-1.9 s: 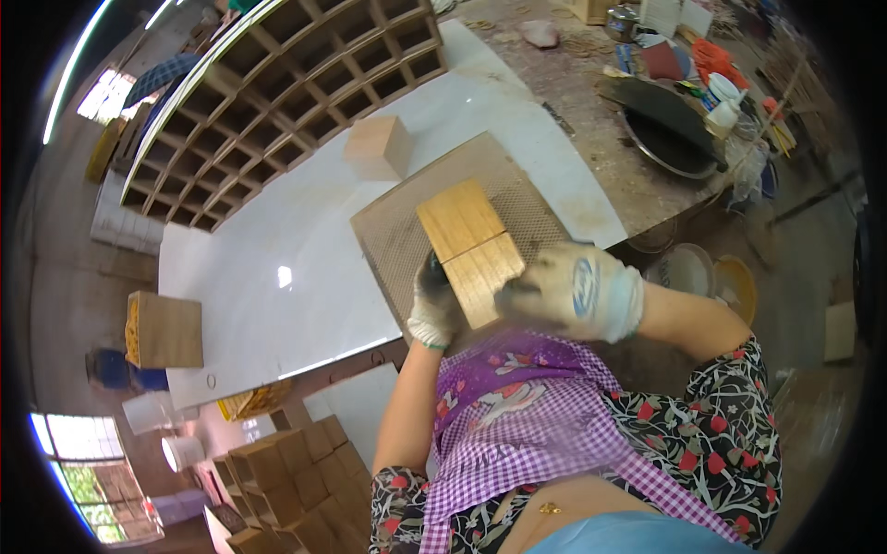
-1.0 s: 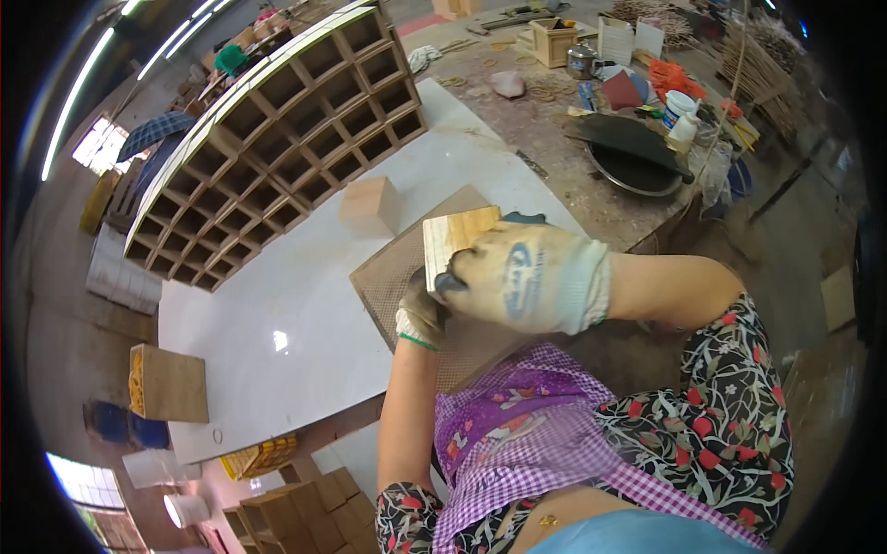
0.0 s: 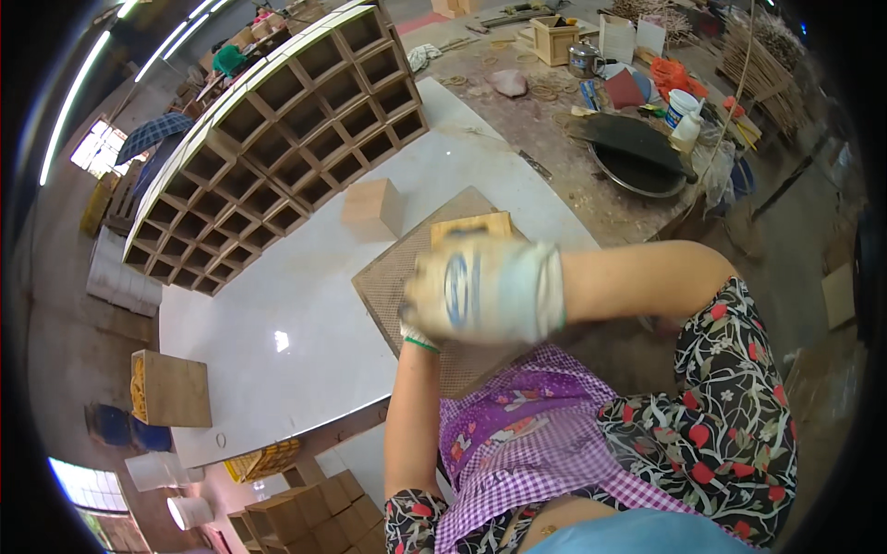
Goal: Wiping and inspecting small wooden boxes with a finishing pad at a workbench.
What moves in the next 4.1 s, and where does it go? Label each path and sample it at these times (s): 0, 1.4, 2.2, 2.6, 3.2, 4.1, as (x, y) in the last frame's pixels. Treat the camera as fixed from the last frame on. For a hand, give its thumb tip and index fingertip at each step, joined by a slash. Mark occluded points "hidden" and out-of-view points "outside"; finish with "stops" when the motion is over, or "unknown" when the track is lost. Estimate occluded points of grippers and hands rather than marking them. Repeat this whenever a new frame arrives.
small stained wooden box: hidden (456, 276) (478, 268) (470, 263) (468, 265) (452, 335)
small stained wooden box: (471, 235) (459, 327) (487, 332) (492, 323) (488, 324) (428, 293)
dark brown finishing pad: hidden (430, 361) (455, 414) (480, 236) (480, 227) (417, 260)
left hand: (433, 272)/(444, 262) (408, 313)/(439, 302) (448, 313)/(448, 296) (462, 313)/(456, 294) (467, 319)/(463, 300) (408, 304)/(418, 291)
right hand: (453, 319)/(439, 309) (464, 378)/(462, 371) (479, 411)/(468, 400) (482, 226)/(476, 210) (497, 228)/(479, 201) (430, 254)/(413, 232)

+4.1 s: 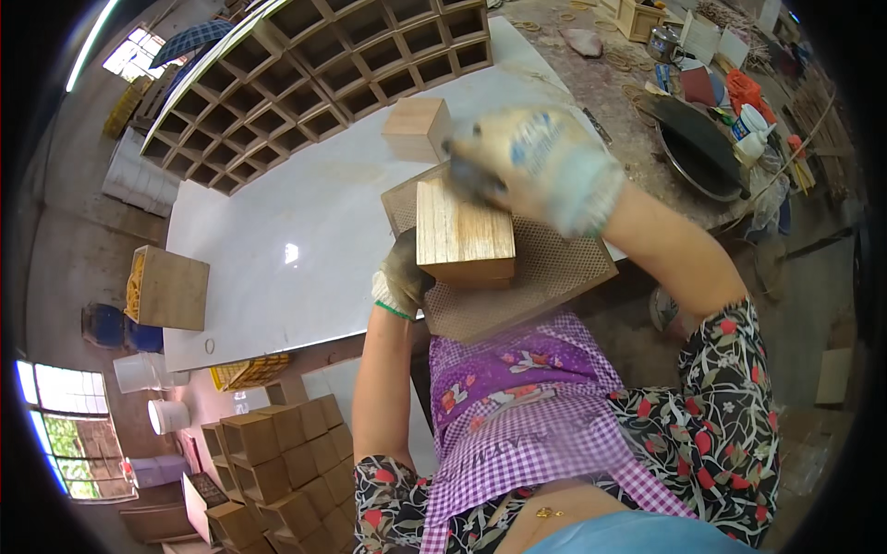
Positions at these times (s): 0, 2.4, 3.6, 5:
small stained wooden box: (478, 276) (480, 220) (475, 225) (455, 213)
small stained wooden box: (464, 226) (492, 272) (487, 288) (487, 284)
dark brown finishing pad: (468, 183) (457, 328) (494, 311) (493, 226)
left hand: (440, 232)/(453, 222) (452, 249)/(472, 229) (431, 260)/(463, 237) (452, 253)/(458, 231)
right hand: (484, 180)/(472, 152) (491, 328)/(462, 313) (517, 312)/(502, 298) (488, 220)/(496, 197)

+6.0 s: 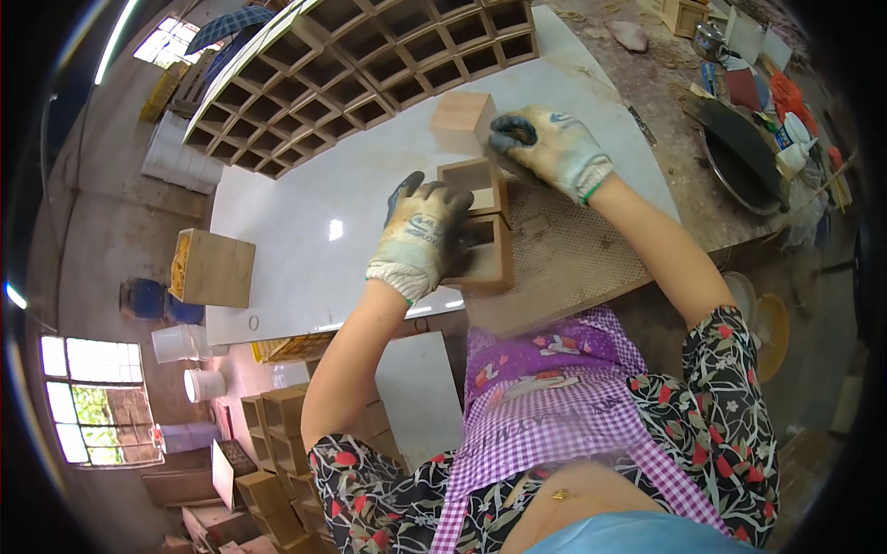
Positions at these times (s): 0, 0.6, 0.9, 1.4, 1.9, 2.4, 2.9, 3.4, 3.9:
small stained wooden box: (473, 187) (463, 198) (469, 223) (479, 265) (471, 265) (504, 269) (497, 267) (504, 266) (516, 271)
small stained wooden box: (481, 252) (494, 266) (507, 243) (518, 222) (522, 232) (503, 199) (485, 199) (489, 198) (486, 185)
dark brown finishing pad: (507, 152) (525, 274) (583, 198) (533, 306) (537, 183) (526, 182) (526, 205) (526, 208) (494, 231)
left hand: (468, 239)/(467, 205) (480, 230)/(462, 226) (488, 230)/(455, 237) (484, 218)/(460, 238) (473, 240)/(495, 224) (504, 250)/(505, 225) (491, 263)/(449, 158) (495, 250)/(460, 174) (490, 242)/(471, 175)
right hand: (506, 145)/(510, 125) (533, 284)/(529, 263) (596, 200)/(589, 165) (535, 322)/(535, 299) (545, 182)/(551, 171) (525, 179)/(531, 170) (531, 208)/(521, 184) (525, 213)/(519, 195) (508, 220)/(500, 204)

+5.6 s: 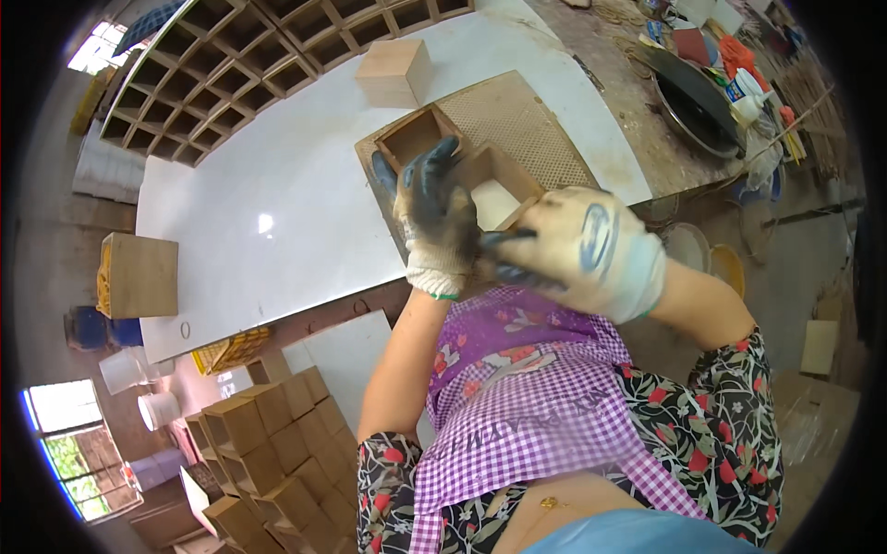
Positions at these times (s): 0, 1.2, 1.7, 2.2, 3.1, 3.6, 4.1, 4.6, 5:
small stained wooden box: (496, 191) (509, 183) (295, 304) (191, 438) (191, 449) (192, 434) (190, 442) stops
small stained wooden box: (414, 143) (427, 133) (260, 313) (177, 454) (173, 454) hidden hidden hidden hidden
dark brown finishing pad: (495, 260) (585, 187) (573, 190) (548, 186) (554, 200) (554, 185) (553, 196) (541, 196) (606, 186)
left hand: (448, 196)/(449, 151) (492, 168)/(480, 155) (266, 306)/(246, 306) (165, 449)/(161, 454) (164, 439)/(158, 450) (186, 428)/(179, 443) (234, 387)/(185, 370) (233, 398)/(206, 397) (356, 364)/(333, 345)
right hand: (524, 272)/(506, 251) (585, 166)/(564, 136) (576, 160)/(550, 136) (570, 152)/(534, 145) (572, 167)/(539, 155) (581, 151)/(549, 144) (575, 169)/(539, 155) (564, 175)/(538, 159) (624, 167)/(601, 161)

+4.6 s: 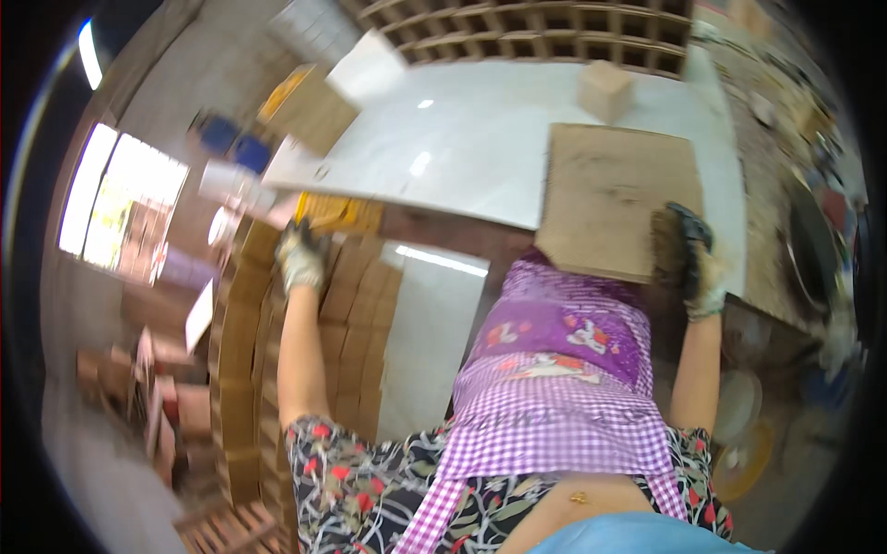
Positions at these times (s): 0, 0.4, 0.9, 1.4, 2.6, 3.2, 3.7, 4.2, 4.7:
dark brown finishing pad: (668, 245) (718, 268) hidden hidden hidden (686, 421) (734, 392) (731, 319) (698, 266)
small pale wooden box: hidden hidden hidden hidden outside outside (605, 198) (631, 189) (631, 189)
small pale wooden box: hidden hidden hidden hidden outside outside (609, 142) (637, 135) (637, 135)
left hand: (326, 236)/(304, 220) (451, 271)/(446, 245) (487, 272)/(490, 246) (517, 73)/(521, 56) outside outside (590, 192)/(597, 172) (642, 309)/(666, 255) (691, 270)/(704, 237)
right hand: (693, 237)/(680, 217) (738, 262)/(724, 242) (718, 408)/(724, 402) (661, 391)/(666, 387) (629, 401)/(629, 402) (684, 407)/(698, 398) (745, 403)/(748, 386) (752, 334)/(773, 305) (684, 267)/(752, 254)

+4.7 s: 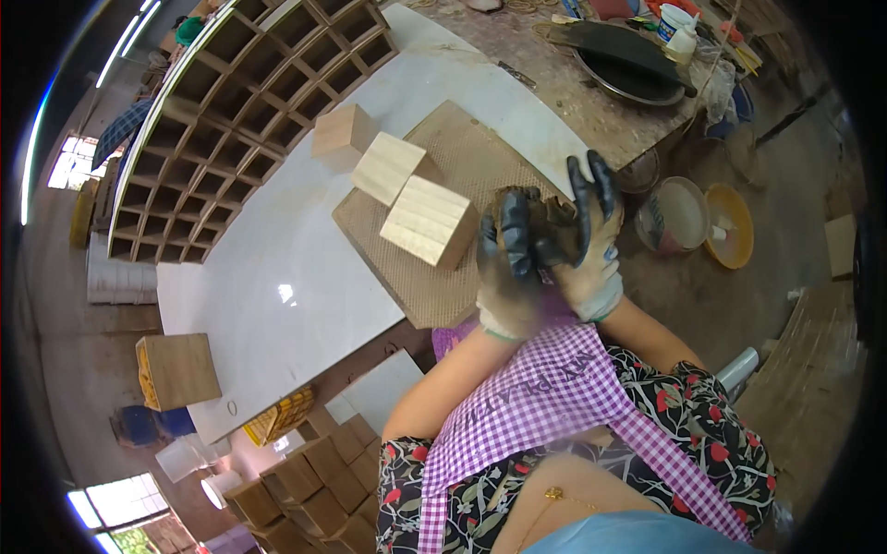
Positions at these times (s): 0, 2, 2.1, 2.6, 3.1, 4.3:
dark brown finishing pad: (543, 226) (625, 82) (623, 86) (628, 90) (649, 56) (433, 164)
small pale wooden box: (430, 223) (430, 254) (429, 253) (426, 260) (442, 255) (393, 240)
small pale wooden box: (392, 169) (394, 172) (395, 169) (394, 179) (390, 182) (425, 191)
left hand: (541, 239)/(525, 193) (416, 252)/(388, 229) (414, 249)/(383, 226) (393, 245)/(379, 229) (394, 263)/(407, 241) (375, 225)/(385, 199)
right hand: (532, 240)/(579, 160) (638, 85)/(618, 63) (638, 96)/(614, 73) (640, 96)/(624, 80) (665, 60)/(647, 32) (451, 186)/(423, 146)

